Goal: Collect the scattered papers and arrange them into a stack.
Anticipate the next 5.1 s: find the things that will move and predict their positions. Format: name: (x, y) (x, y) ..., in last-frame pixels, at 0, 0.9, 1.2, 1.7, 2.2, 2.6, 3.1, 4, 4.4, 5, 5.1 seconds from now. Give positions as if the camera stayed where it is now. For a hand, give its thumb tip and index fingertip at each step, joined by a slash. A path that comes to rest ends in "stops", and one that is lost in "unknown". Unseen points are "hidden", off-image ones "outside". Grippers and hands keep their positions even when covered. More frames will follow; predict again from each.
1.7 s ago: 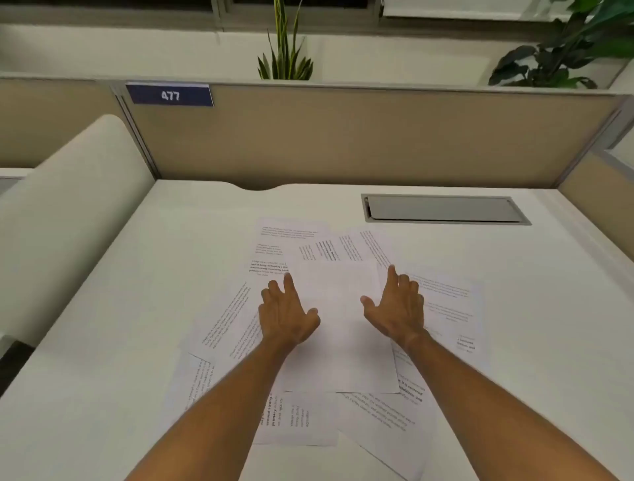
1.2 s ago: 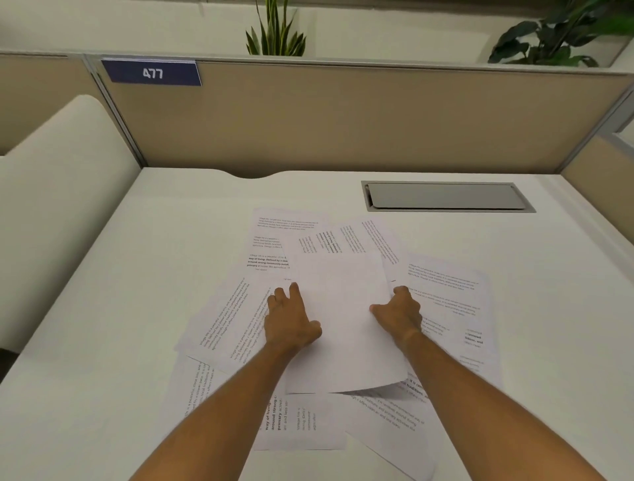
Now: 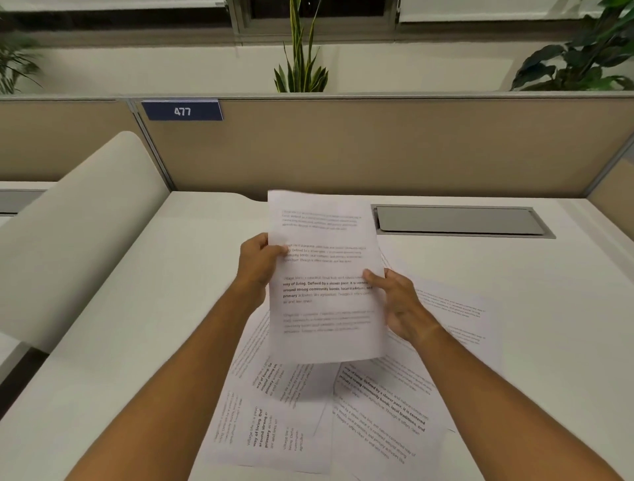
printed paper sheet: (325, 278) (389, 280) (383, 280) (381, 281) (340, 318) (341, 319) (360, 249) (353, 254) (350, 254) (352, 258) (346, 266)
printed paper sheet: (332, 265) (332, 265) (320, 253) (326, 249) (290, 312) hidden hidden hidden hidden hidden hidden
left hand: (285, 254)/(289, 245) (295, 285)/(278, 274) (328, 285)/(290, 270) (311, 274)/(293, 266) (315, 354)/(309, 333) (274, 331)/(294, 319) (305, 271)/(310, 264) (273, 350)/(212, 352) (267, 357)/(209, 357) (267, 367)/(209, 362) (265, 370)/(209, 364)
right hand: (360, 275)/(359, 273) (418, 286)/(418, 283) (414, 282)/(415, 279) (410, 285)/(411, 282) (369, 321)/(376, 318) (370, 320)/(375, 306) (375, 277)/(384, 261) (372, 278)/(376, 265) (371, 278)/(373, 266) (373, 282)/(374, 272) (370, 284)/(371, 274)

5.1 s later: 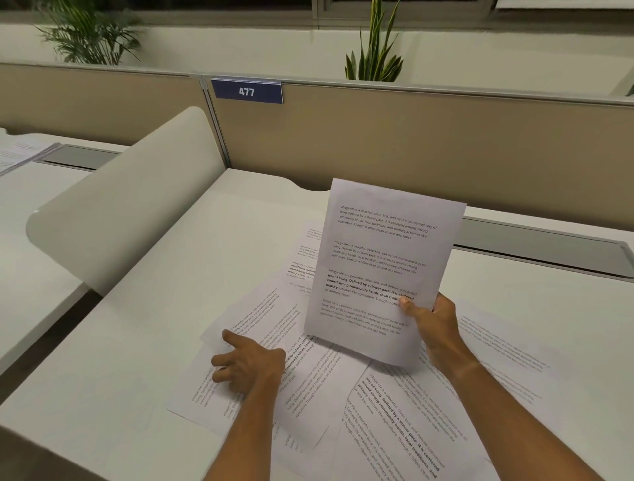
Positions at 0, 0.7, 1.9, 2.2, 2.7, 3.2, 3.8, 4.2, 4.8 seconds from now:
printed paper sheet: (378, 272) (360, 285) (409, 260) (436, 264) (392, 262) (331, 287) (331, 218) (332, 225) (431, 287)
bunch of printed paper sheets: (292, 359) (267, 384) (240, 288) (314, 277) (319, 283) hidden hidden hidden hidden
left hand: (279, 358)/(228, 339) (243, 404)/(203, 411) (228, 263)/(231, 251) (294, 257)/(285, 251) (317, 261)/(297, 251) (310, 253)/(304, 243) (301, 202)/(298, 183) (296, 217)/(296, 214) (347, 296)/(349, 297)
right hand: (402, 296)/(405, 285) (384, 301)/(384, 289) (422, 289)/(428, 274) (445, 293)/(455, 278) (404, 284)/(409, 272) (361, 276)/(380, 269) (360, 218)/(369, 208) (363, 244)/(364, 231) (480, 310)/(479, 307)

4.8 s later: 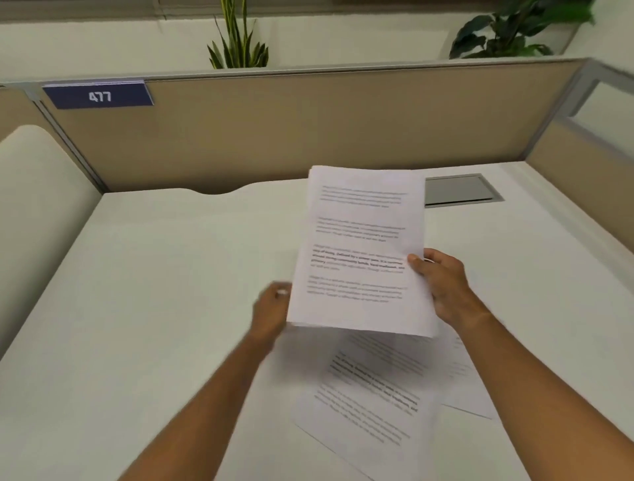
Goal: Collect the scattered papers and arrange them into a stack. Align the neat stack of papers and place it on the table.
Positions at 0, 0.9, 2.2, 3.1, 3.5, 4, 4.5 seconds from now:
printed paper sheet: (365, 252) (460, 253) (425, 254) (306, 268) (295, 227) (297, 224) (286, 231)
printed paper sheet: (374, 387) (416, 342) (264, 257) hidden hidden hidden hidden
left hand: (293, 287)/(295, 288) (388, 312)/(371, 303) (224, 257)/(220, 252) (262, 262)/(259, 254) (243, 223)/(243, 213) stops
right hand: (408, 257)/(407, 255) (508, 276)/(508, 269) (468, 266)/(471, 261) (346, 249)/(341, 247) (339, 217)/(341, 209) (340, 223)/(339, 212) (345, 218)/(347, 218)

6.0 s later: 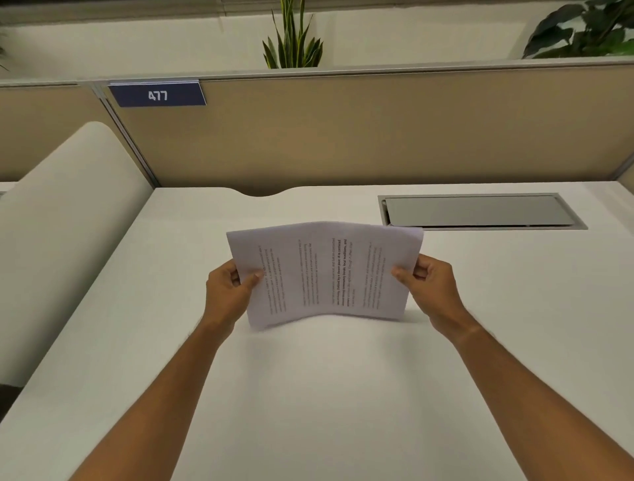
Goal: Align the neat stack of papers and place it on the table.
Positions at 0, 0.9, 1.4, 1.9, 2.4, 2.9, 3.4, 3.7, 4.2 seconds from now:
printed paper sheet: (327, 273) (345, 256) (338, 249) (308, 227) (335, 256) (331, 277) (321, 260) (329, 254) (340, 248)
left hand: (259, 272)/(259, 260) (267, 269)/(266, 261) (290, 264)/(290, 255) (282, 258)/(275, 246) (243, 254)/(239, 245) (257, 279)/(258, 274) (266, 279)/(264, 266) (282, 291)/(277, 279) (275, 256)/(274, 254)
right hand: (392, 268)/(393, 256) (391, 260)/(389, 247) (383, 261)/(382, 247) (392, 273)/(390, 274) (405, 271)/(402, 261) (401, 279)/(400, 267) (417, 264)/(420, 264) (381, 276)/(377, 273) (397, 255)/(396, 248)

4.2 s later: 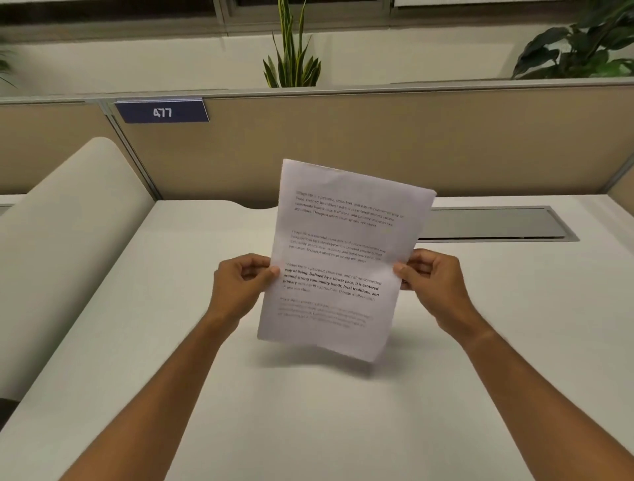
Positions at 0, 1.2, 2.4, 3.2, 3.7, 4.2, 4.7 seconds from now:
printed paper sheet: (340, 260) (332, 267) (332, 269) (328, 273) (327, 252) (333, 252) (337, 243)
left hand: (276, 267)/(275, 266) (272, 221)/(272, 195) (268, 242)/(272, 231) (278, 303)/(283, 301) (280, 292)/(282, 289) (293, 271)/(291, 272) (300, 259)/(300, 259)
right hand: (395, 267)/(394, 260) (377, 218)/(374, 195) (397, 241)/(426, 207) (377, 319)/(374, 315) (381, 299)/(378, 300) (376, 279)/(374, 280) (379, 265)/(379, 269)

